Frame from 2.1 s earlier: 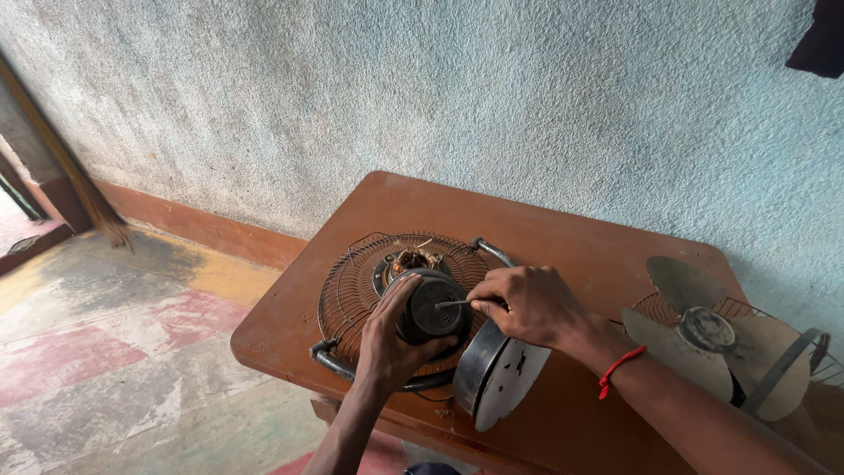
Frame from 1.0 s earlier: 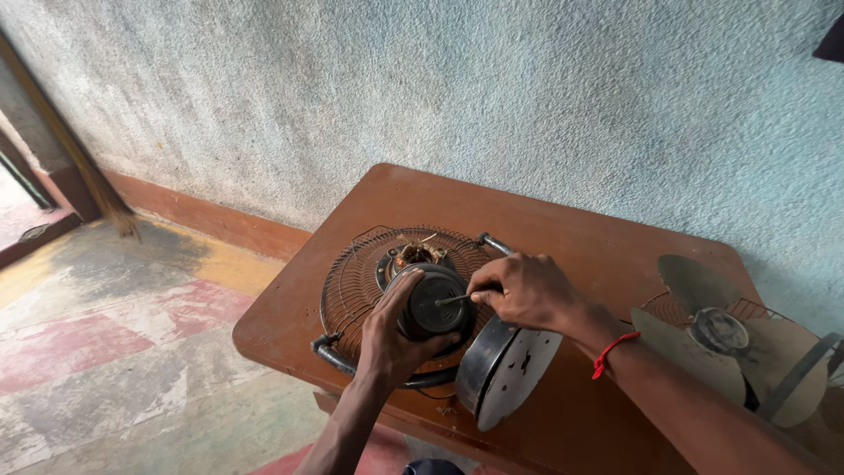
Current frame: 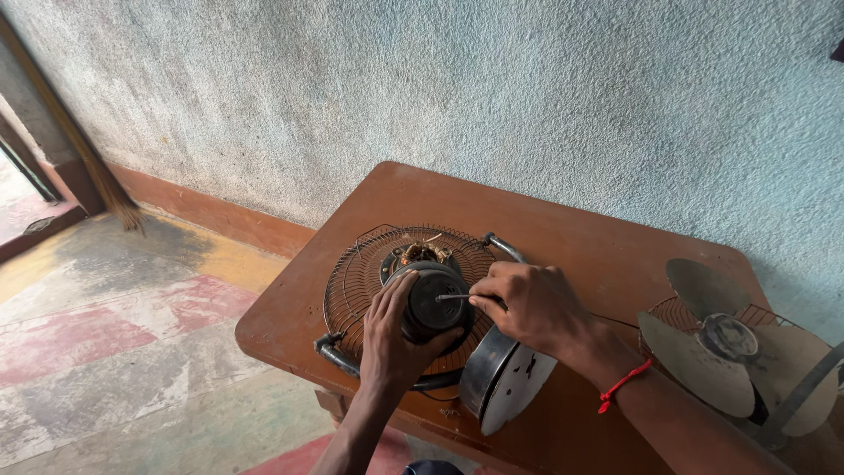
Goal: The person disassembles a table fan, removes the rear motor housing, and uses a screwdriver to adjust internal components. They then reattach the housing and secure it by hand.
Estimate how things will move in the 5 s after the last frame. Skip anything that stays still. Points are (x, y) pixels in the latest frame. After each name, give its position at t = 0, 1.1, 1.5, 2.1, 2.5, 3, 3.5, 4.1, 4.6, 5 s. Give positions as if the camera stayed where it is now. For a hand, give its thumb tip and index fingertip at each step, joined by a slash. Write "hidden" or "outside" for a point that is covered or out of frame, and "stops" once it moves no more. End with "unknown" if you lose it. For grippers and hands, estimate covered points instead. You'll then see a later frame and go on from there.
purple-handled screwdriver: (480, 297) (459, 291) (464, 291) (495, 295) (488, 306) (487, 301) (485, 302) (466, 287) (458, 286) (470, 286)
right hand: (474, 304)/(476, 298) (464, 286)/(470, 300) (466, 289)/(476, 301) (488, 300)/(492, 297) (482, 308)/(478, 301) (480, 304)/(477, 298) (480, 306)/(477, 300) (474, 291)/(472, 290) (462, 289)/(469, 296) (477, 284)/(484, 293)

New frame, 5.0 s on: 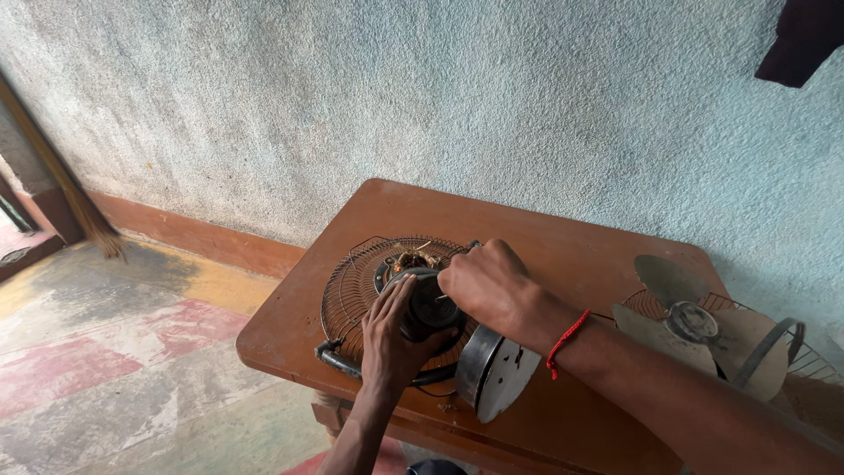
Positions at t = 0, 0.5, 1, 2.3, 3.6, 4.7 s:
purple-handled screwdriver: (462, 288) (459, 292) (464, 301) (477, 292) (445, 292) (446, 301)
right hand: (468, 285)/(474, 293) (460, 286)/(471, 296) (469, 307)/(465, 310) (465, 299)/(473, 296) (438, 302)/(446, 298) (447, 300)/(449, 295)

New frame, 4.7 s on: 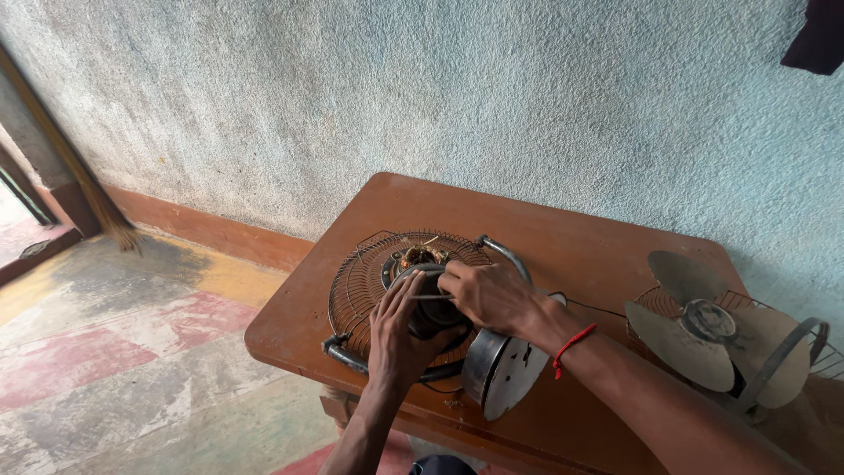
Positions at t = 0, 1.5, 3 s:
black rear motor housing: (430, 301) (362, 303) (407, 277)
purple-handled screwdriver: (454, 297) (418, 306) (485, 269)
left hand: (455, 333)/(420, 274) (325, 293)/(355, 283) (444, 302)/(396, 245)
right hand: (454, 296)/(456, 290) (409, 319)/(417, 310) (474, 279)/(477, 265)

